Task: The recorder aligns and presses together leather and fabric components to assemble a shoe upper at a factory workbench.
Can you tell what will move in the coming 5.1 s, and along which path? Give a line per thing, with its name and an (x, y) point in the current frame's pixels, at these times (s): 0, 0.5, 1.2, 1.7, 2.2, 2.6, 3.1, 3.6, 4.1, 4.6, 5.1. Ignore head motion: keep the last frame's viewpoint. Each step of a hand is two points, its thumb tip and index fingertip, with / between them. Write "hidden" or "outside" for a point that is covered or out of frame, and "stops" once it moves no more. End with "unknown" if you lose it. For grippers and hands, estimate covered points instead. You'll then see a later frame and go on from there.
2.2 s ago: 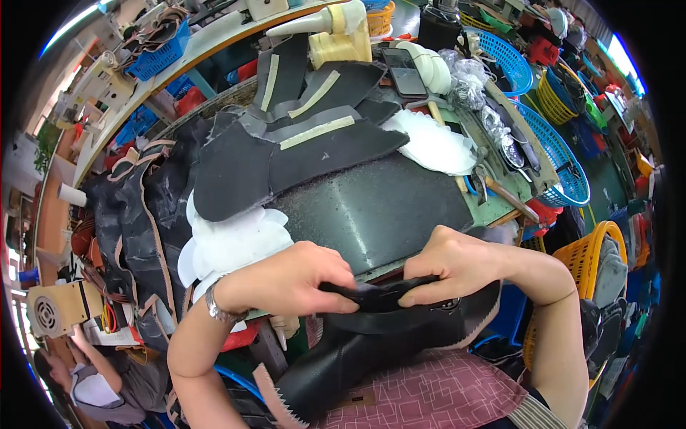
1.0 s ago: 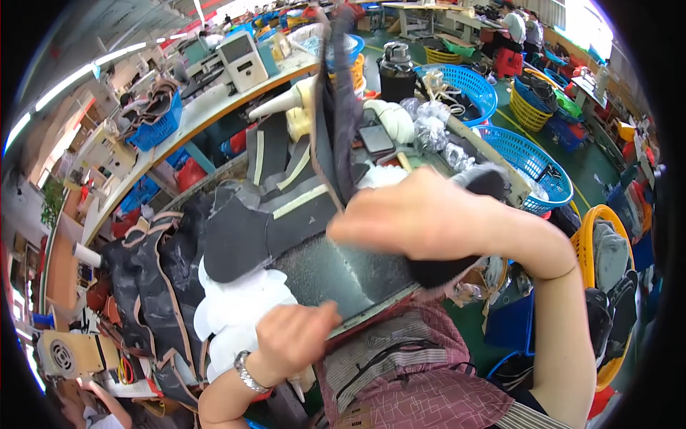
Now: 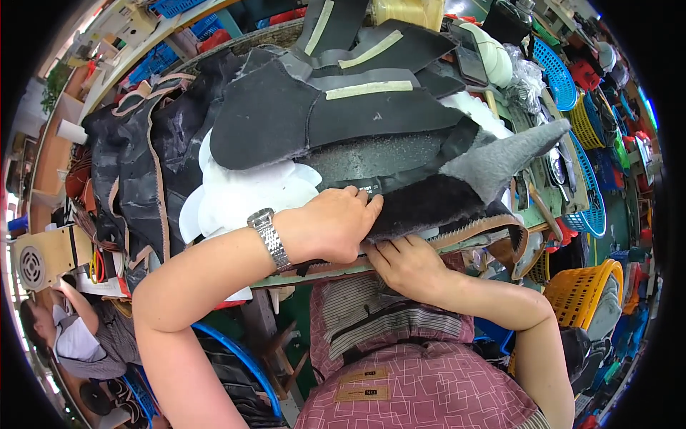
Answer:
black leather boot upper with fur lining: (418, 206) (422, 204) (435, 207) (438, 202) (431, 202) (404, 214) (420, 204) (405, 218) (382, 219) (376, 224) (383, 223)
left hand: (353, 228)/(372, 198) (357, 251)/(370, 204) (388, 239)/(399, 198) (388, 219)/(418, 194) (363, 232)/(384, 209) (360, 254)/(381, 226) (396, 272)/(401, 234) (406, 263)/(409, 234) (349, 274)/(335, 244) (336, 299)/(340, 291) (366, 297)/(346, 256)
right hand: (384, 267)/(373, 244) (412, 255)/(397, 230) (452, 257)/(449, 235) (462, 250)/(450, 221) (427, 226)/(426, 200) (403, 265)/(389, 242) (412, 262)/(404, 245) (477, 252)/(467, 215) (383, 275)/(377, 237) (375, 261)/(370, 251) (387, 238)/(389, 235)

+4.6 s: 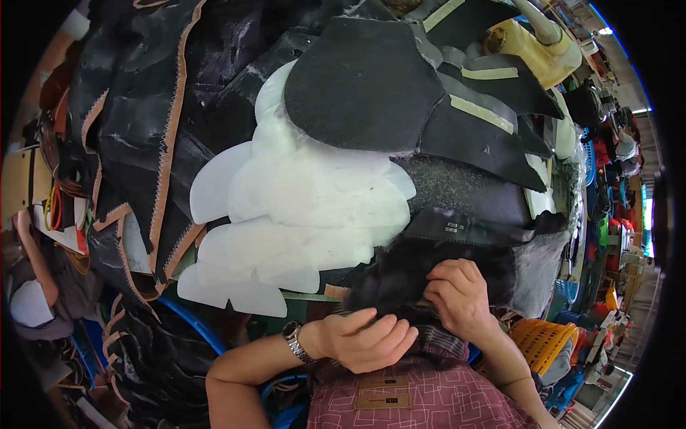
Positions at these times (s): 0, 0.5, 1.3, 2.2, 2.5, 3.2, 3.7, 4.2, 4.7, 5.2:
black leather boot upper with fur lining: (456, 263) (456, 260) (460, 257) (452, 259) (470, 261) (472, 264) (486, 259) (466, 250) (462, 241) (475, 238)
left hand: (398, 334)/(409, 329) (417, 329)/(410, 285) (415, 287)/(402, 270) (376, 249)/(345, 249) (396, 262)/(387, 226) (427, 298)/(453, 252) (448, 238)/(438, 228) (395, 264)/(432, 250) (425, 283)/(450, 254) (500, 267)/(504, 221)
right hand: (434, 294)/(436, 286) (453, 275)/(457, 274) (438, 285)/(444, 248) (398, 312)/(394, 272) (402, 302)/(396, 266) (476, 311)/(485, 280) (454, 293)/(459, 268) (485, 299)/(467, 282) (491, 295)/(479, 280) (496, 288)/(481, 270)

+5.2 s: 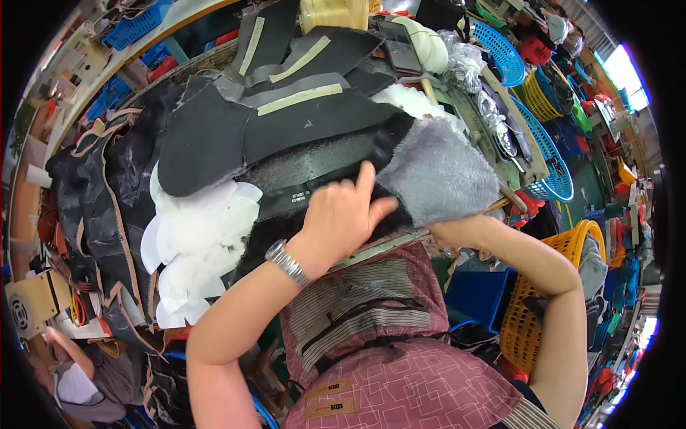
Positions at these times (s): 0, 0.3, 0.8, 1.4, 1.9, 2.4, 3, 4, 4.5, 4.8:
black leather boot upper with fur lining: (370, 198) (364, 202) (372, 197) (363, 201) (356, 199) (345, 202) (342, 204) stops
left hand: (389, 211)/(365, 169) (366, 152)/(350, 161) (375, 172)/(373, 171) (412, 221)/(402, 178) (387, 205)/(375, 183) (375, 219)/(366, 192) (377, 244)/(371, 193) (384, 214)/(379, 195) (380, 230)/(383, 204) (389, 242)/(387, 202)
right hand: (444, 233)/(418, 224) (422, 234)/(395, 219) (426, 235)/(405, 220) (445, 234)/(422, 224) (423, 243)/(404, 224) (428, 229)/(422, 212) (413, 160)/(405, 150) (437, 244)/(421, 219) (444, 207)/(435, 203) (427, 181)/(416, 169)

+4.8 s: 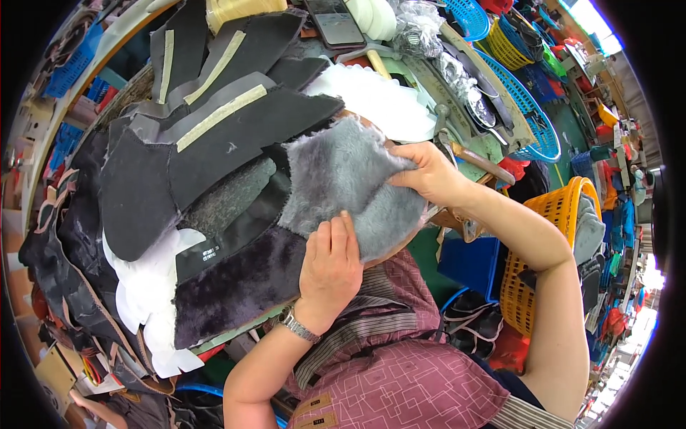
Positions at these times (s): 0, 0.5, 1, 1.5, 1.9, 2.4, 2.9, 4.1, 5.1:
black leather boot upper with fur lining: (292, 231) (293, 227) (292, 233) (281, 228) (279, 239) (268, 249) (221, 262) (193, 285) (237, 278)
left hand: (357, 254)/(345, 214) (386, 260)/(364, 203) (393, 253)/(388, 192) (392, 230)/(396, 197) (350, 303)/(334, 259) (388, 251)/(351, 201) (310, 334)/(316, 295) unknown
right hand: (387, 180)/(372, 167) (367, 174)/(354, 167) (342, 163)/(334, 141) (276, 148)/(281, 137) (274, 221)/(307, 180) (260, 241)/(264, 205) (234, 180)/(229, 197) outside unknown

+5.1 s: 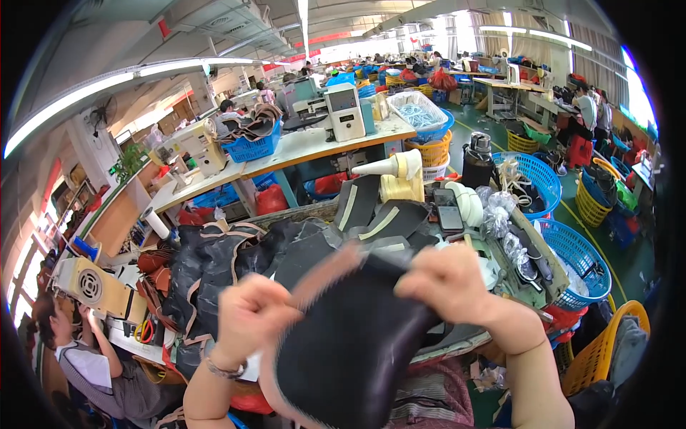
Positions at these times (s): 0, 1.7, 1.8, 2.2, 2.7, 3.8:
black leather boot upper with fur lining: (354, 338) hidden outside outside outside hidden
black leather upper with tan zigzag trim: (252, 257) (252, 257) (252, 257) (252, 257) (244, 288) (371, 310)
left hand: (297, 324)/(288, 289) outside outside outside (240, 257)/(231, 251) (406, 371)/(410, 341)
right hand: (394, 286)/(413, 283) (308, 386)/(310, 387) (309, 394)/(311, 396) (332, 387)/(334, 388) (348, 376)/(347, 371) (459, 278)/(458, 258)

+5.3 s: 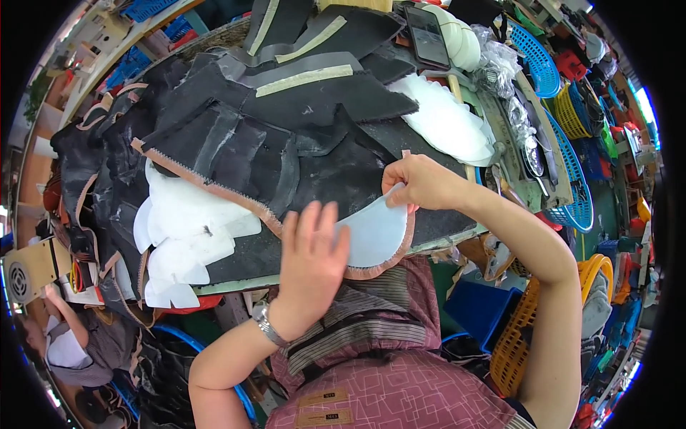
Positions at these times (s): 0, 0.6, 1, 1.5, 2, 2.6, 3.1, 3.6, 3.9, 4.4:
black leather upper with tan zigzag trim: (279, 177) (275, 185) (332, 189) (253, 222) stops
white crescent toe stiffener: (375, 231) (370, 222) (458, 152) stops
white notched heel stiffener: (171, 293) (171, 293) (171, 293) (171, 293) (171, 293) (175, 294) (142, 316) (222, 151) (312, 190) (309, 212)
left hand: (342, 258)/(351, 232) (267, 187)/(257, 151) (286, 253)/(277, 220) (231, 187)/(226, 182) (166, 211)/(162, 203) (163, 285)/(151, 274) (128, 326)/(130, 320) (240, 288)/(228, 261) (244, 192)/(268, 188) (270, 213)/(265, 189)
right hand: (393, 203)/(393, 198) (383, 270)/(361, 252) (501, 194)/(480, 180) (237, 153)/(238, 154) (238, 186)/(231, 169) (173, 277)/(142, 275) (166, 287)/(138, 280) (277, 143)/(264, 131) (344, 171)/(333, 162) (337, 193)/(337, 180)

